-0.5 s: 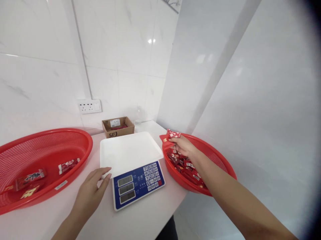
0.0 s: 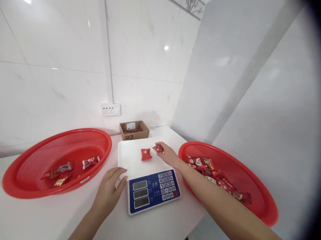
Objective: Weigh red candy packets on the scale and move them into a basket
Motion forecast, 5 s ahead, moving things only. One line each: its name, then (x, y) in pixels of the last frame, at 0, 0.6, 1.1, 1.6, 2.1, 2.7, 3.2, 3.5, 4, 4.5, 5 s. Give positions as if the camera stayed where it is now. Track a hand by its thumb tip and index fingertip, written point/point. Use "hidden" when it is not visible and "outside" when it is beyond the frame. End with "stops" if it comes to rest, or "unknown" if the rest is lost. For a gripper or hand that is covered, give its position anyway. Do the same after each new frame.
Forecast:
red packet with white dots: (159, 148) (152, 152) stops
large red packet with yellow characters: hidden hidden hidden (206, 181) (198, 156) (162, 161) (158, 156) (158, 156) (158, 156) (159, 155) (156, 156)
red packet with round white emblem: hidden hidden hidden hidden hidden hidden (183, 162) (215, 186) (218, 189) (218, 190) (223, 186)
left hand: (125, 177)/(126, 171) (124, 176)/(126, 172) (126, 178)/(125, 171) (127, 179)/(125, 172) (127, 178)/(126, 172) (125, 175)/(126, 170) (149, 166)/(147, 151) (153, 177)/(151, 165) (155, 166)/(159, 158) (161, 166)/(161, 155) (162, 195)/(164, 181)
right hand: (157, 154)/(154, 146) (161, 156)/(155, 147) (215, 188)/(206, 176) (212, 185)/(209, 179) (198, 158)/(197, 154) (166, 166)/(162, 157) (178, 162)/(173, 153) (209, 184)/(205, 174) (212, 186)/(209, 176) (212, 187)/(209, 177) (218, 185)/(219, 172)

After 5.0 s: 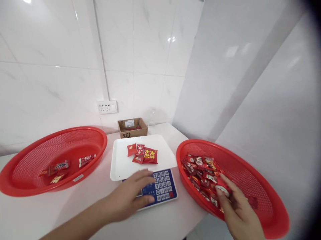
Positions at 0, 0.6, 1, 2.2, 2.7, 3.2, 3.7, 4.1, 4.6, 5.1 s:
red packet with round white emblem: (222, 189) (151, 208) (138, 202) (132, 204) (132, 204) (133, 204) (132, 206) (133, 206) (135, 215) (142, 220)
small orange-red candy: hidden hidden hidden hidden hidden hidden (202, 165) (158, 182) (134, 201) (137, 202)
left hand: (151, 198)/(156, 182) (156, 203)/(160, 211) (140, 193)/(145, 194) (136, 193)/(141, 196) (136, 194)/(141, 197) (138, 194)/(142, 197) (139, 196)/(143, 198) (140, 197)/(141, 200) (141, 198)/(147, 192) (143, 199)/(150, 186)
right hand: (216, 188)/(219, 173) (164, 222)/(154, 194) (217, 196)/(208, 186) (207, 182)/(208, 182) (204, 182)/(197, 174) (209, 171)/(210, 175) (202, 164)/(200, 161) (161, 183)/(158, 178) (139, 204)/(135, 193) (144, 207)/(140, 207)

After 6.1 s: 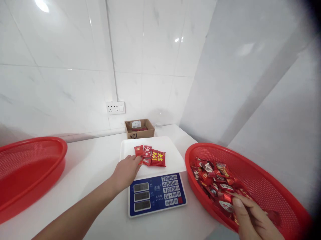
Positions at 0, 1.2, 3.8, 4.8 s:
red packet with round white emblem: (240, 212) (223, 206) (219, 199) (216, 200)
small orange-red candy: (228, 197) (212, 194) (208, 193) (205, 192)
left hand: (141, 163)/(141, 163) (128, 173)/(131, 154) (125, 151)/(124, 145) (128, 158)/(134, 151)
right hand: (234, 199)/(230, 197) (210, 195)/(207, 193) (209, 195)/(208, 191) (207, 195)/(205, 190)

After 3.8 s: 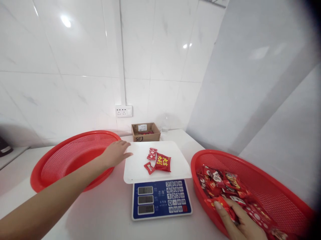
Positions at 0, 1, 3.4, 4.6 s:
red packet with round white emblem: (227, 211) (224, 211) (157, 161) (157, 161)
small orange-red candy: (215, 202) (212, 202) (141, 151) (141, 151)
left hand: (131, 152)/(131, 147) (133, 159)/(140, 153) (105, 178)/(110, 165) (149, 182)/(151, 168)
right hand: (216, 205)/(215, 201) (213, 204)/(212, 199) (167, 155)/(167, 146) (226, 190)/(223, 172)

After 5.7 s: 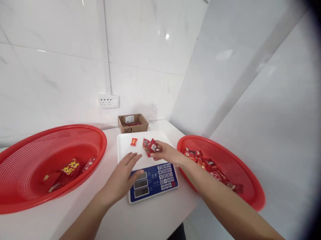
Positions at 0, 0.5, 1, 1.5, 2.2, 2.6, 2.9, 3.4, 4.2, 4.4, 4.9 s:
red snack packet with cartoon print: (147, 146) (136, 150) (137, 154) (133, 153) (135, 154) (145, 151) stops
dark red packet with white label: (154, 147) (161, 138) (159, 145) stops
left hand: (141, 169)/(142, 155) (141, 171)/(139, 156) (141, 170)/(140, 160) (135, 166)/(135, 165) (135, 166)/(135, 160) (134, 165)/(134, 159) (133, 162)/(133, 156) (135, 163)/(135, 158) stops
right hand: (150, 155)/(149, 146) (159, 145)/(161, 144) (157, 148)/(158, 139) (134, 161)/(130, 150) (130, 149)/(130, 142) (147, 142)/(145, 138) (193, 161)/(189, 156) (202, 178)/(198, 171) (189, 168)/(189, 164) (192, 172)/(188, 166) (196, 156)/(194, 155)

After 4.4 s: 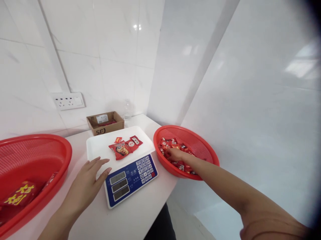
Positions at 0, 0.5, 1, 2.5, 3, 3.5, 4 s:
small orange-red candy: hidden (173, 140) (135, 137) (121, 136) (120, 138) (121, 139) (122, 141)
right hand: (169, 160)/(165, 155) (170, 145)/(168, 144) (134, 142)/(135, 141) (130, 140)/(124, 140) (127, 141)/(119, 137) (124, 142)/(116, 143) (155, 137)/(155, 140)

